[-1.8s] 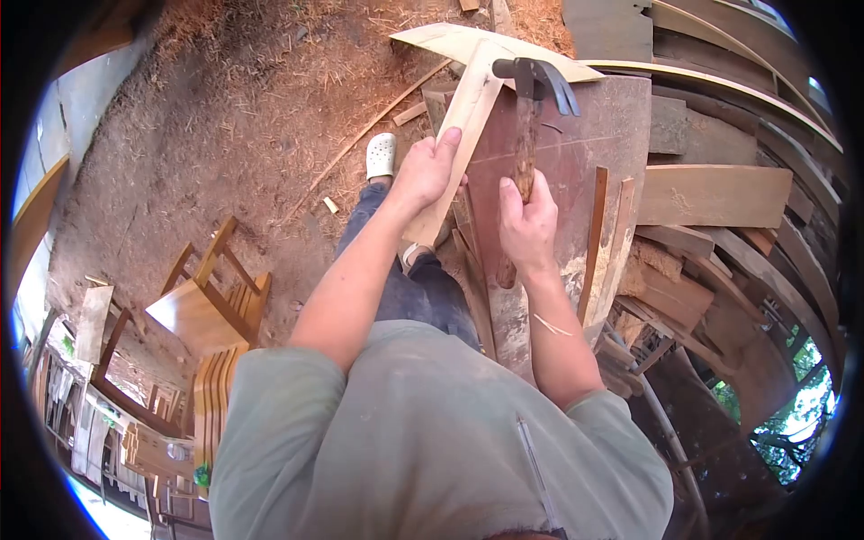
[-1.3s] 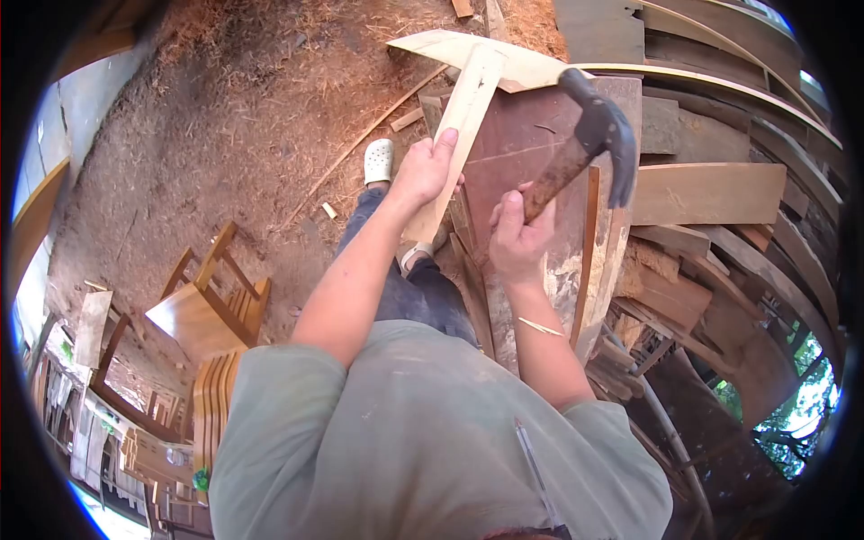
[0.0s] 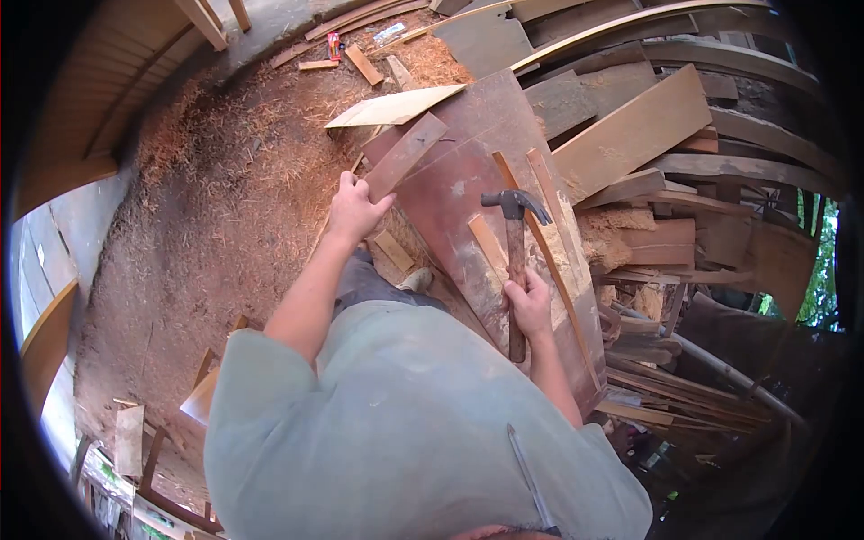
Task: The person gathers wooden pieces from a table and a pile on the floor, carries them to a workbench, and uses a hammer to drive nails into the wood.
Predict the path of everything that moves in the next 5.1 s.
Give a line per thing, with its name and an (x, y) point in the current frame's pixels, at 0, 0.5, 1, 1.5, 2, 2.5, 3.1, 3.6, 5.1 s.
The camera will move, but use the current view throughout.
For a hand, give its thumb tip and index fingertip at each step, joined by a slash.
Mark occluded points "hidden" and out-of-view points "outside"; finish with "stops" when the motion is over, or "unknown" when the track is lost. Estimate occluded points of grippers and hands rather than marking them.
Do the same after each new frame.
claw hammer with wooden handle: (516, 256) (539, 342) (554, 362) (584, 270) (517, 174) (530, 166) (494, 183) (560, 204) hidden
short flat wooden slat: (398, 165) (444, 229) (448, 233) (439, 214) (446, 212) (433, 221) (433, 214) (436, 213) hidden
left hand: (391, 199)/(367, 194) (458, 259)/(429, 240) (467, 220)/(457, 232) (447, 225)/(425, 228) (491, 134)/(472, 133) (474, 151)/(457, 145) (483, 142)/(468, 139) (481, 133)/(473, 129) (494, 142)/(476, 128)
right hand: (506, 283)/(505, 277) (538, 346)/(534, 330) (580, 348)/(576, 348) (621, 245)/(606, 252) (554, 106)/(550, 124) (558, 102)/(554, 116) (462, 103)/(471, 108) (575, 174)/(570, 186) (556, 113)/(555, 111)

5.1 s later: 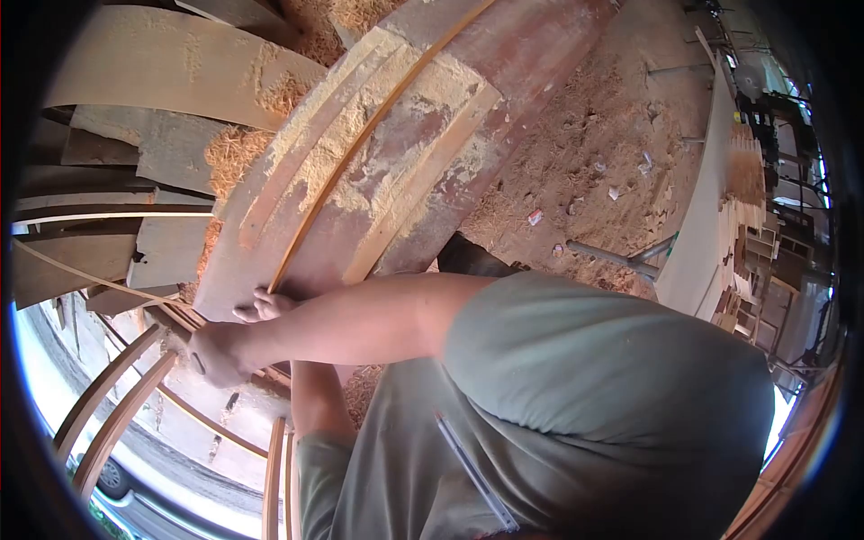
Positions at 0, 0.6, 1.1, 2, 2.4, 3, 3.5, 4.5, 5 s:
claw hammer with wooden handle: hidden (324, 337) (390, 343) (369, 370) (375, 312) (406, 304) (407, 291) (369, 296) (368, 300)
thin dark nail: hidden hidden (253, 306) hidden hidden hidden (342, 306) (335, 311) (335, 310)
left hand: (261, 288)/(259, 296) (256, 287)/(261, 289) (254, 316)/(264, 311) (320, 353)/(321, 353) (277, 324)/(273, 328) (286, 327)/(284, 326) (336, 316)/(342, 316) stops
right hand: (217, 372)/(217, 372) (329, 414)/(324, 409) (455, 373)/(459, 355) (414, 371)/(414, 358) (408, 307)/(397, 287) (410, 293)/(403, 306) (432, 310)/(420, 299) (395, 296)/(378, 280) (395, 298)/(376, 286)

